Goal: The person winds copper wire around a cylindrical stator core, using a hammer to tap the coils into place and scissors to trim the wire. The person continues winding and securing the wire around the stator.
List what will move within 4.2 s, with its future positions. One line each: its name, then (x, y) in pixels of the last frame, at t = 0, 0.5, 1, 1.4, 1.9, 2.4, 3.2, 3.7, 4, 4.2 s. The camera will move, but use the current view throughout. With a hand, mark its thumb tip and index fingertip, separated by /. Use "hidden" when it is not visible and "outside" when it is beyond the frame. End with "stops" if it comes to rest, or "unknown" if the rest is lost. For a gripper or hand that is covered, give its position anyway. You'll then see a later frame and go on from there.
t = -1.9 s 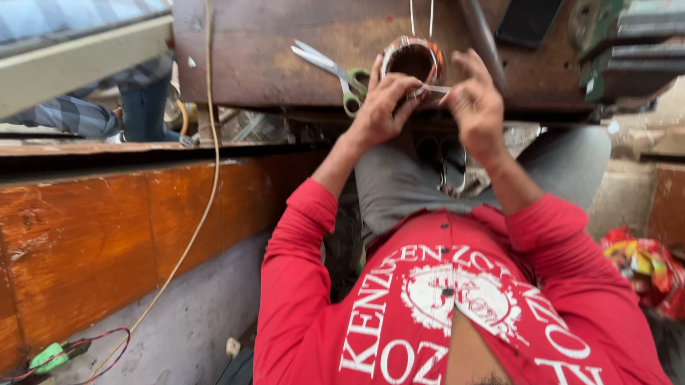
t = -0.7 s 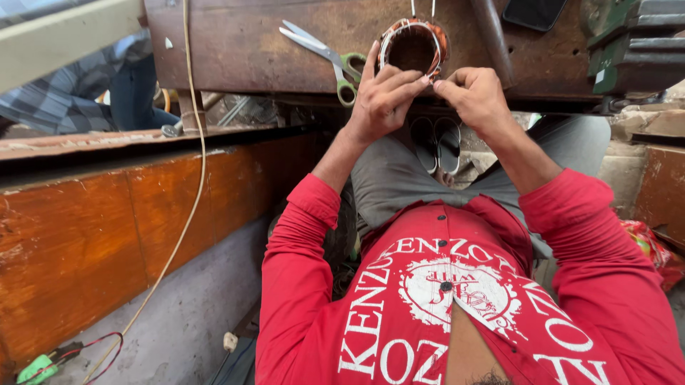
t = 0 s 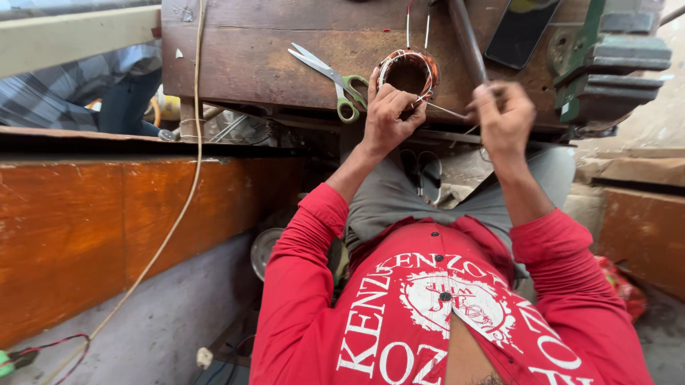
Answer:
wooden-handled hammer: (467, 38) (455, 18) (403, 63) (392, 34) (417, 60) (390, 76) (392, 90) (344, 103) (387, 78) (420, 81)
white binding string: (449, 111) (416, 74) (405, 81) (398, 58) (407, 69) (401, 72) (391, 76) (310, 96) (332, 112) (375, 120)
left hand: (421, 104)/(415, 103) (423, 110)/(373, 63) (424, 94)/(365, 59) (427, 94)/(370, 59) (428, 102)/(378, 61) (433, 88)/(377, 63) (430, 91)/(371, 69) (422, 86)/(353, 71) (426, 94)/(361, 73) (420, 93)/(385, 71)
right hand: (479, 87)/(483, 86) (484, 53)/(503, 12) (457, 122)/(465, 89) (447, 96)/(442, 73) (467, 109)/(459, 91) (424, 123)/(434, 96) (423, 124)/(428, 98) (409, 119)/(404, 88) (443, 87)/(446, 53) (461, 89)/(464, 56)

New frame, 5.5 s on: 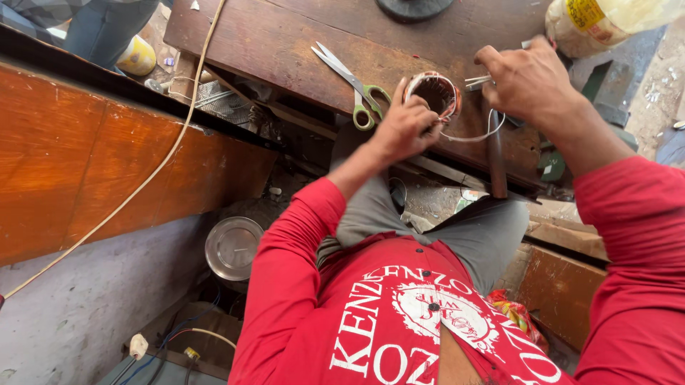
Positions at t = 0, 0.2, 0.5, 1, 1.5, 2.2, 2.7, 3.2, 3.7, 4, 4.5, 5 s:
white binding string: (477, 137) (477, 137) (477, 137) (477, 137) (477, 137) (477, 137) (477, 137) (477, 137) (577, 127) (651, 118) outside outside
left hand: (439, 125)/(432, 122) (425, 133)/(424, 126) (424, 131)/(433, 104) (420, 135)/(429, 94) (422, 132)/(437, 114) (420, 133)/(437, 119) (423, 133)/(437, 121) (423, 133)/(437, 123) (425, 128)/(441, 119) (428, 126)/(443, 119) (428, 128)/(441, 119) (435, 129)/(446, 121)
right hand: (484, 88)/(488, 63) (471, 120)/(471, 97) (451, 141)/(448, 115) (435, 134)/(431, 119) (443, 119)/(446, 110) (444, 119)/(471, 90) (442, 122)/(444, 112) (427, 142)/(449, 127) (446, 139)/(451, 146) (559, 143)/(567, 138) (614, 132)/(619, 124) outside

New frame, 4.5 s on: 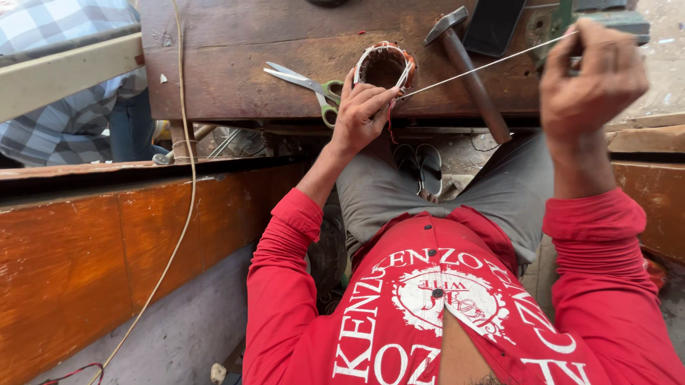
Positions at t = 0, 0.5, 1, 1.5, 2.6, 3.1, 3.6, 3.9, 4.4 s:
white binding string: (484, 66) (547, 60) (417, 133) (407, 126) (397, 93) (422, 107) (420, 106) (414, 107) (404, 99)
left hand: (390, 103)/(397, 90) (396, 103)/(401, 91) (399, 103)/(406, 89) (396, 106)/(405, 92) (395, 107)/(399, 95) (391, 111)/(398, 97) (387, 120)/(401, 98) (399, 109)/(399, 99) (396, 104)/(396, 100)
right hand: (582, 39)/(583, 28) outside (442, 114)/(444, 114) (425, 108)/(424, 106) (478, 73)/(477, 77) (423, 115)/(439, 91) (463, 75)/(447, 102) (435, 79)/(426, 105) (409, 91)/(411, 87)

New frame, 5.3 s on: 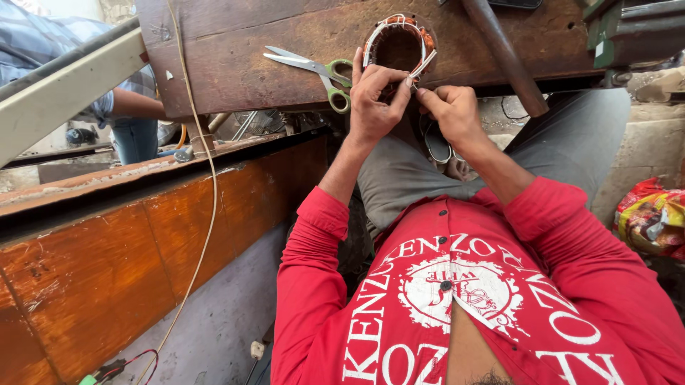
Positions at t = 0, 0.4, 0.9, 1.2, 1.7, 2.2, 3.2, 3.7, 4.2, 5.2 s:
copper-wound stator core: (399, 48) (401, 59) (403, 57) (406, 59) (407, 64) (409, 60) (406, 54) (403, 53) stops
white binding string: (414, 88) (418, 92) (517, 89) (535, 98) (439, 77) (453, 107) (440, 86) (449, 84) (428, 102) (434, 63)
left hand: (409, 80)/(406, 82) (419, 96)/(409, 77) (419, 88)/(415, 82) (423, 94)/(421, 78) (433, 90)/(418, 53) (427, 88)/(415, 51) (425, 87)/(383, 45) (423, 85)/(385, 46) (412, 94)/(406, 55) (419, 85)/(416, 77)
right hand: (423, 95)/(423, 113) (426, 95)/(434, 105) (628, 102)/(636, 86) (674, 78)/(682, 71) (452, 53)/(444, 47) (475, 82)/(476, 83) (431, 80)/(430, 73) (515, 69)/(511, 75) (435, 125)/(436, 122) (431, 64)/(436, 60)

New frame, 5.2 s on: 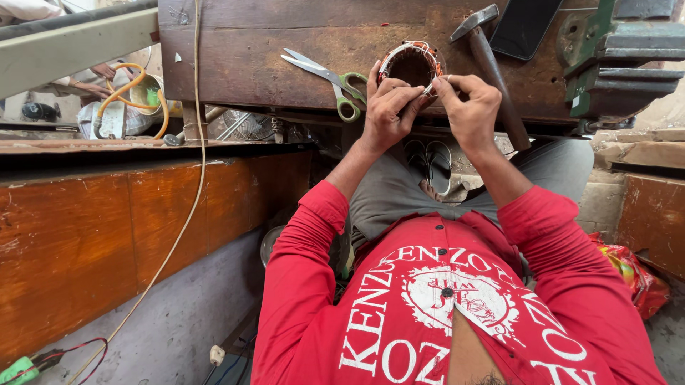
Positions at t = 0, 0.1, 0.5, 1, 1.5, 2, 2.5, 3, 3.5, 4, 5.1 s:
white binding string: (440, 81) (437, 81) (436, 112) (430, 103) (451, 105) (497, 106) (440, 125) (445, 129) (432, 121) (435, 126) (435, 128)
left hand: (424, 99)/(423, 91) (423, 97)/(422, 90) (423, 95)/(421, 93) (429, 94)/(421, 94) (429, 108)/(423, 97) (425, 110)/(427, 78) (425, 111)/(412, 70) (425, 108)/(416, 70) (423, 107)/(408, 60) (425, 105)/(419, 75) (425, 107)/(401, 65)
right hand: (438, 81)/(442, 80) (440, 75)/(444, 83) (445, 108)/(448, 130) (433, 106)/(450, 123) (445, 108)/(462, 114) (573, 103)/(579, 98) (459, 83)/(457, 80) (468, 118)/(470, 121) (442, 106)/(443, 106) (455, 87)/(452, 86) (447, 114)/(448, 116)

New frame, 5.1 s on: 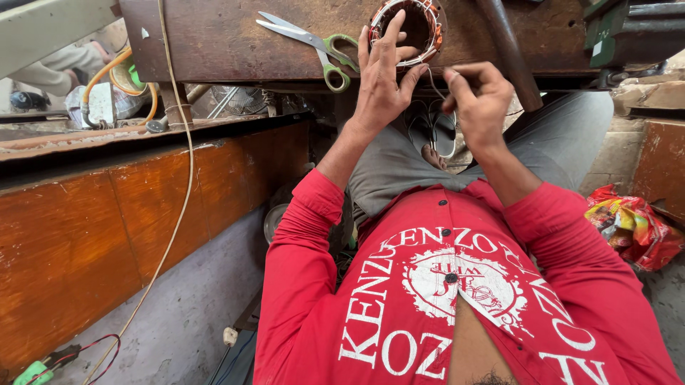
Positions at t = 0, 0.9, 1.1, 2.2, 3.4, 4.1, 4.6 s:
white binding string: (437, 88) (432, 57) (446, 81) (429, 63) (430, 69) (443, 68) (473, 53)
left hand: (424, 65)/(395, 16) (424, 61)/(392, 16) (417, 68)/(405, 23) (423, 65)/(419, 57) (429, 59)/(418, 64) (425, 82)/(420, 59) (421, 67)/(417, 39)
right hand: (449, 71)/(451, 73) (471, 52)/(471, 50) (522, 60)/(515, 60) (434, 68)/(439, 74) (439, 70)/(449, 88) (434, 71)/(460, 75) (516, 47)/(522, 38)

